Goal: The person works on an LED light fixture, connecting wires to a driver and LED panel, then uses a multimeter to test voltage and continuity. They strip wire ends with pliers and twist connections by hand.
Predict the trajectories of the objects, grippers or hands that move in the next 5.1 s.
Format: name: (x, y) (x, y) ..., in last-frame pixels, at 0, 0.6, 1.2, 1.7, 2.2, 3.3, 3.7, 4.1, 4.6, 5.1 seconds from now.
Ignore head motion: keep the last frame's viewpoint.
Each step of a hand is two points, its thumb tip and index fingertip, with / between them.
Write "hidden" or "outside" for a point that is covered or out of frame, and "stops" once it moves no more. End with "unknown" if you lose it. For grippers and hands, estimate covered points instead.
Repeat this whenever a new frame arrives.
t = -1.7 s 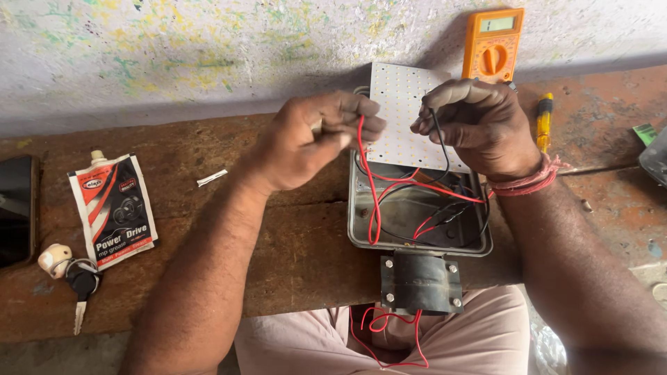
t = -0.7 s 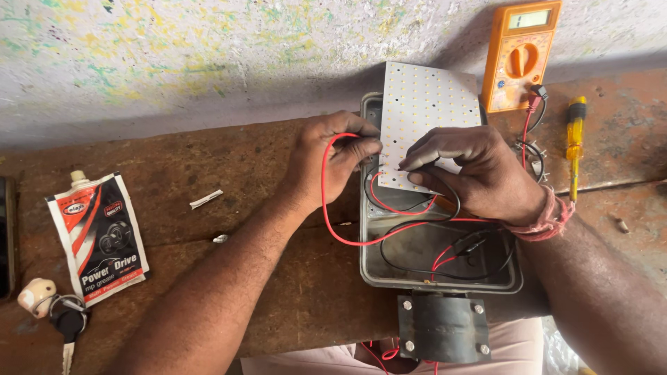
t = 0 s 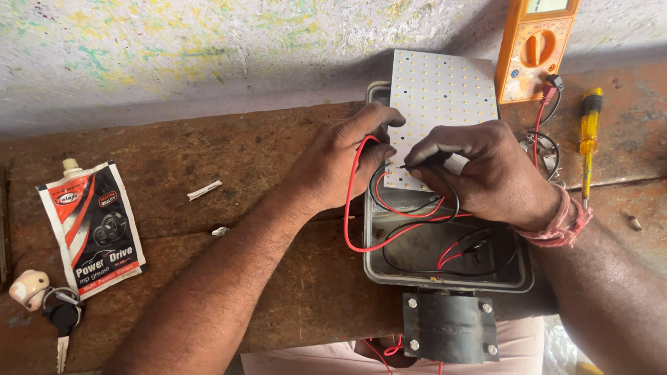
red multimeter test lead: (347, 231) (346, 233) (344, 232) (343, 231) (342, 227) (375, 233) (374, 233) (367, 232) stops
left hand: (392, 151)/(397, 123) (385, 152)/(396, 120) (382, 151)/(394, 120) (386, 151)/(396, 117) (391, 151)/(397, 116) (393, 147)/(397, 94) (391, 147)/(401, 92) (384, 147)/(404, 91) (385, 146)/(408, 90) (388, 147)/(410, 90)
right hand: (414, 173)/(413, 166) (405, 183)/(405, 172) (407, 187)/(402, 177) (404, 181)/(404, 170) stops

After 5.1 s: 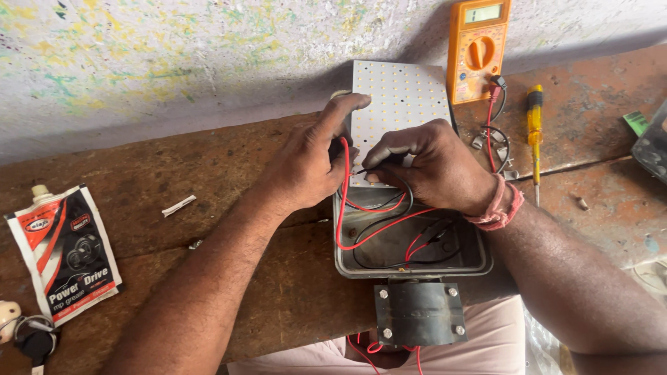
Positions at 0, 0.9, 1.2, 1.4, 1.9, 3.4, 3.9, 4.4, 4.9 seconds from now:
red multimeter test lead: (339, 234) (340, 235) (340, 236) (340, 236) (403, 163) (467, 224) (462, 250) (463, 246) (469, 245)
black multimeter test lead: (411, 200) (412, 198) (414, 199) (414, 199) (522, 169) (500, 347) (493, 340) stops
red power wire: (363, 355) (363, 355) (363, 355) (363, 355) (363, 355) (363, 355) (363, 355) (414, 301) (410, 310)
red power wire: (419, 360) (419, 360) (419, 360) (419, 360) (419, 360) (419, 360) (419, 360) (423, 345) outside
left hand: (353, 152)/(365, 97) (350, 150)/(363, 98) (350, 151)/(363, 100) (351, 151)/(363, 98) (346, 131)/(337, 90) (465, 347)/(497, 350) outside outside outside
right hand: (369, 180)/(369, 171) (369, 179)/(370, 171) (372, 182)/(368, 174) (371, 181)/(369, 173) (467, 133)/(466, 122) (539, 298)/(528, 294) (537, 312)/(526, 308) (541, 320)/(526, 316) (535, 322)/(522, 314)

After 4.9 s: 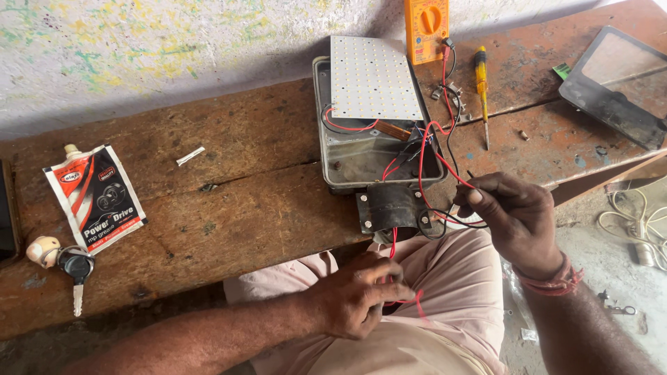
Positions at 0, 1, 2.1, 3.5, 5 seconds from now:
red multimeter test lead: (423, 148) (426, 167) (421, 164) (421, 183) (403, 156)
black multimeter test lead: (446, 215) (449, 192) (445, 187) (448, 140) (476, 154)
red power wire: (393, 248) (395, 258) (342, 116) (305, 120) (347, 202)
red power wire: (419, 302) (421, 231) (332, 295) (375, 117) (433, 142)
left hand: (379, 305)/(406, 294) (392, 276)/(388, 261) (267, 111)/(243, 60) (395, 121)/(388, 146) (361, 88)/(372, 99)
right hand: (473, 195)/(465, 193) (410, 271)/(400, 251) (414, 238)/(418, 234) (490, 145)/(468, 147) (484, 144)/(472, 142)

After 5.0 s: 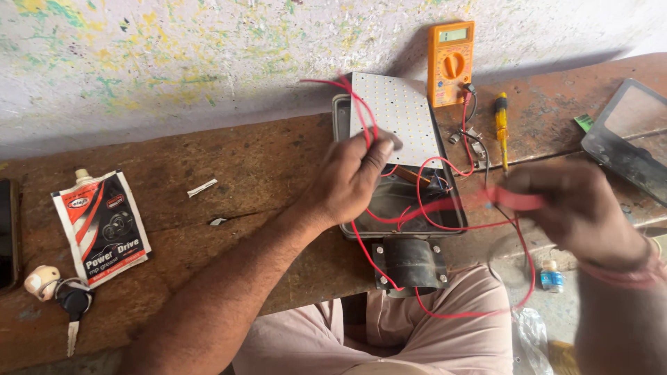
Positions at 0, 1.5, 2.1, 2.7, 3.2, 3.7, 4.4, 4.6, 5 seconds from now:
red multimeter test lead: (425, 211) (392, 165) (389, 185) (401, 138) stops
black multimeter test lead: (500, 214) (398, 198) (396, 190) stops
red power wire: (360, 242) (347, 244) (348, 251) (353, 243) (337, 242) (335, 244) (356, 232) (364, 233) (363, 223)
red power wire: (459, 203) (346, 284) (352, 291) (367, 284) (368, 291) (368, 294) (360, 280) (364, 276) (367, 266)
red-handled cutting pliers: hidden hidden hidden outside hidden hidden (433, 75) (414, 88) (418, 90)
left hand: (387, 145)/(396, 152) (384, 130)/(383, 125) (382, 141)/(383, 136) (387, 129)/(388, 117) (385, 133)/(396, 121) (385, 136)/(391, 123) (381, 91)/(378, 92) (383, 86)/(385, 86) (391, 89)/(391, 85)
right hand: (513, 212)/(500, 207) (416, 118)/(414, 114) (398, 135)/(408, 134) outside outside outside (427, 105)/(429, 86) (423, 118)/(415, 96) (418, 116)/(416, 90)

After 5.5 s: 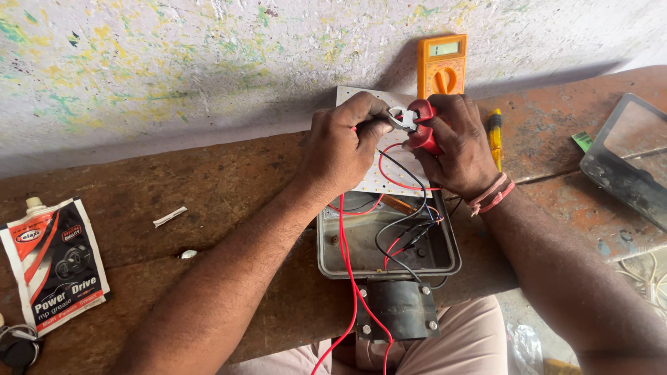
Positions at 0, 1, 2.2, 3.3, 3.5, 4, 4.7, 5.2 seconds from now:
red power wire: (350, 273) (346, 279) (357, 281) (340, 284) (342, 284) (340, 279) stops
red power wire: (352, 323) (351, 330) (355, 330) (342, 334) stops
red-handled cutting pliers: (417, 125) (434, 134) (435, 138) (445, 145) (495, 104) (441, 119) (425, 130) (426, 130)
left hand: (389, 123)/(385, 114) (403, 139)/(398, 135) (406, 137)/(401, 133) (405, 146)/(401, 150) (405, 138)/(402, 141) (385, 123)/(386, 123) (395, 126)/(398, 116) (391, 125)/(394, 126)
right hand: (411, 146)/(416, 115) (424, 140)/(427, 113) (415, 155)/(428, 135) (426, 166)/(426, 154) (469, 127)/(464, 136) (441, 134)/(438, 102) (416, 152)/(423, 133) (415, 156)/(421, 135)

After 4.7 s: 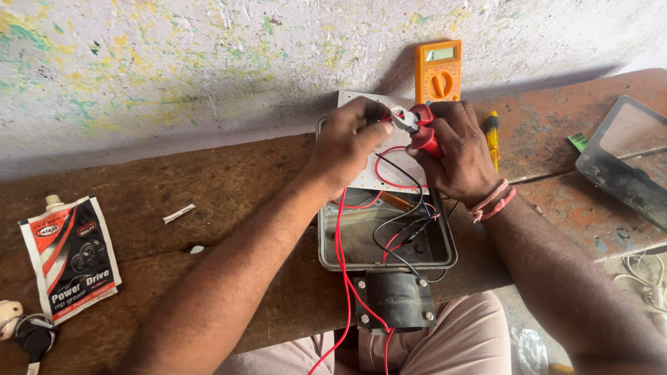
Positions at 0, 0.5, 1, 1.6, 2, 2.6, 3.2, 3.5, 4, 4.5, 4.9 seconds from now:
red-handled cutting pliers: (419, 127) (420, 127) (423, 128) (425, 133) (423, 134) (424, 141) (432, 147) (550, 70) (531, 103) (541, 120) (541, 120)
left hand: (392, 124)/(395, 116) (388, 124)/(392, 125) (392, 125)/(397, 129) (392, 129)/(391, 131) (395, 135)/(390, 133) (393, 135)/(391, 136) (393, 146)/(393, 148) (384, 132)/(403, 114) (366, 109)/(376, 121) (374, 123)/(377, 127) (380, 127)/(382, 127)
right hand: (412, 150)/(419, 131) (412, 153)/(417, 133) (410, 147)/(416, 116) (409, 149)/(423, 128) (403, 157)/(413, 123) (408, 161)/(419, 137) (419, 165)/(418, 142) (513, 82)/(518, 76) (518, 116)/(543, 116) (409, 162)/(414, 156) (401, 175)/(409, 173)

